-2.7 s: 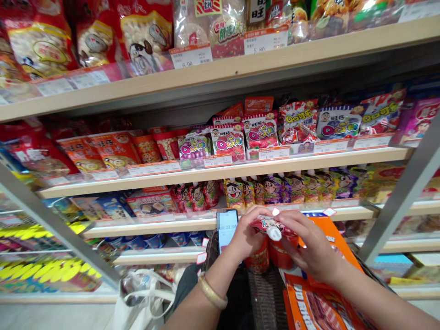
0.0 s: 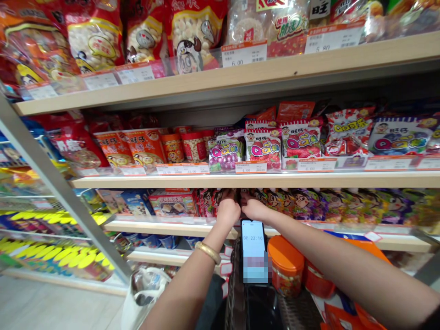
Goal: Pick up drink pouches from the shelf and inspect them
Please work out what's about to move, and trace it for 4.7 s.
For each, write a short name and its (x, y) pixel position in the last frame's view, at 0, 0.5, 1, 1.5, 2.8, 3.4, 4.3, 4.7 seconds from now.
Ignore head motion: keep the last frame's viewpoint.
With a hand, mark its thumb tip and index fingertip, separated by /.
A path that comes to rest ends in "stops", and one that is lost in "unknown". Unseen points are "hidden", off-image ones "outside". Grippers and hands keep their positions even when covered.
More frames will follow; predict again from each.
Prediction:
red drink pouch with white cap: hidden (234, 209) (278, 215) (322, 214) (309, 214) (312, 215) (327, 214) (306, 215)
left hand: (233, 203)/(236, 193) (224, 215)/(232, 205) (271, 221)/(274, 207) (333, 243)/(316, 222) (329, 246)/(312, 224) (329, 245)/(313, 224) (320, 241)/(314, 224) (323, 240)/(314, 226)

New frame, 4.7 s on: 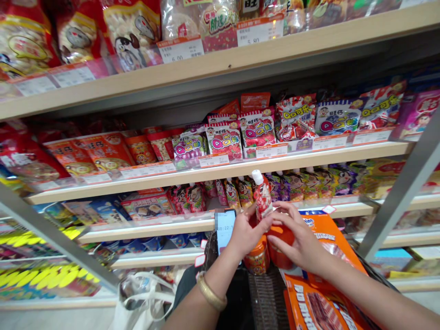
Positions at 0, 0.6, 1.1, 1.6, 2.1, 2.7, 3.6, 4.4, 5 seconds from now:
red drink pouch with white cap: (263, 199) (255, 202) (256, 202) (260, 200) (267, 199) (269, 216) (261, 210) (219, 197) (220, 194)
left hand: (272, 218)/(271, 207) (244, 201)/(260, 203) (245, 202)/(260, 204) (251, 207)/(262, 197) (275, 222)/(266, 199) (268, 217)/(264, 210) (253, 207)/(253, 203) (214, 204)/(213, 202) (193, 203)/(193, 196)
right hand: (271, 234)/(267, 219) (273, 235)/(260, 221) (273, 235)/(260, 222) (275, 231)/(269, 207) (283, 218)/(276, 204) (293, 226)/(291, 215) (272, 210)/(261, 201) (226, 199)/(230, 202) (213, 206)/(214, 210)

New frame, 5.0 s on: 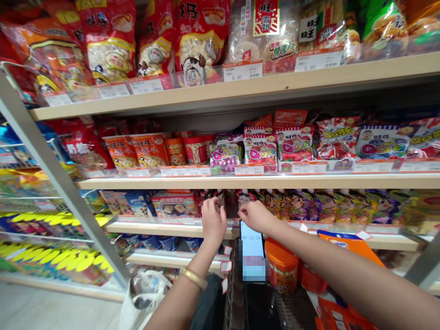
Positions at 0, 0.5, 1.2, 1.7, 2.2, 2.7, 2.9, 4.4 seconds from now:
red drink pouch with white cap: hidden (223, 206) (239, 217) (307, 213) (311, 216) (309, 216) (309, 216) (315, 213)
left hand: (221, 207)/(221, 200) (215, 207)/(217, 203) (229, 204)/(228, 203) (302, 207)/(290, 197) (326, 255)/(309, 224) (322, 251)/(308, 225) (321, 251)/(308, 226) (311, 236)/(303, 215)
right hand: (241, 213)/(240, 217) (227, 212)/(227, 206) (250, 205)/(243, 203) (304, 239)/(296, 228) (312, 240)/(304, 232) (310, 240)/(303, 233) (311, 239)/(304, 234) (327, 234)/(308, 228)

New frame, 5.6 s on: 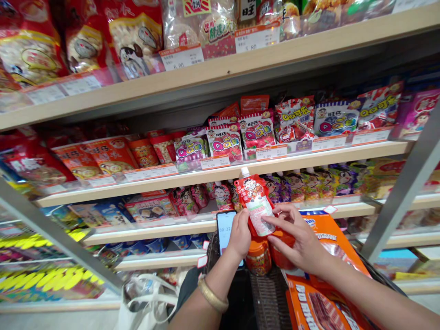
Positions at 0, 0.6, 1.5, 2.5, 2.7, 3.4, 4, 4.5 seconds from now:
red drink pouch with white cap: (256, 203) (257, 202) (275, 198) (268, 224) (269, 224) (272, 226) (263, 219) (205, 203)
left hand: (247, 206)/(260, 214) (247, 206)/(260, 216) (270, 219)/(261, 196) (268, 226)/(262, 216) (268, 226)/(262, 217) (267, 225)/(261, 217) (256, 217)/(256, 209) (202, 208)/(201, 199)
right hand: (272, 236)/(262, 220) (273, 236)/(262, 218) (275, 224)/(276, 203) (289, 237)/(292, 234) (289, 241)/(283, 244) (287, 242)/(278, 244) (269, 222)/(256, 208) (213, 206)/(207, 204)

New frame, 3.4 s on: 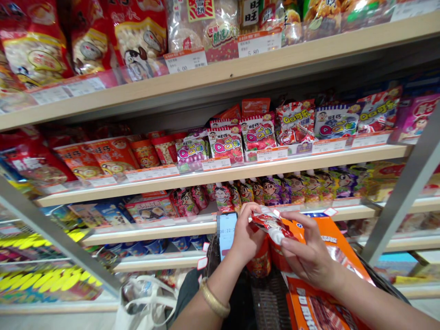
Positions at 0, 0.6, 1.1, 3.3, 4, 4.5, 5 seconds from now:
red drink pouch with white cap: (272, 227) (264, 221) (205, 204) hidden hidden hidden hidden
pink drink pouch with white cap: hidden hidden hidden (202, 204) (241, 211) (271, 198) (266, 202)
left hand: (268, 227)/(261, 219) (257, 219)/(257, 211) (202, 209)/(201, 200) (196, 214)/(202, 201) (226, 214)/(230, 194) (270, 215)/(266, 202) (277, 229)/(265, 205)
right hand: (288, 244)/(278, 246) (269, 224)/(256, 210) (213, 207)/(207, 205) (204, 209)/(204, 199) (247, 241)/(238, 222) (273, 220)/(270, 212) (270, 228)/(266, 212)

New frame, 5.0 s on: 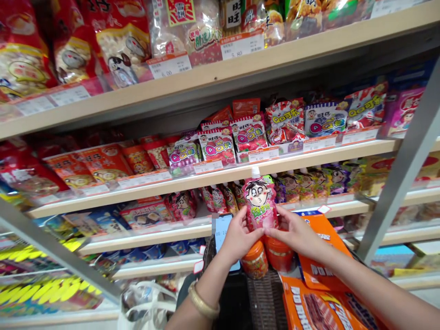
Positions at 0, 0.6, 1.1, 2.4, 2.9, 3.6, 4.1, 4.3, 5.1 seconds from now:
pink drink pouch with white cap: (260, 204) (260, 202) (261, 202) (269, 200) (272, 204) (266, 206) (256, 204) stops
left hand: (270, 230)/(258, 206) (268, 230)/(257, 205) (267, 231)/(258, 207) (262, 224)/(251, 207) (256, 219)/(259, 209) (269, 230)/(259, 212) (250, 215)/(258, 208) (250, 215)/(257, 208) (262, 228)/(257, 211)
right hand: (264, 229)/(260, 213) (264, 231)/(262, 217) (264, 232)/(263, 217) (266, 220)/(269, 210) (266, 227)/(268, 214) (263, 229)/(270, 213) (264, 230)/(267, 212) (264, 230)/(267, 212) (265, 230)/(266, 209)

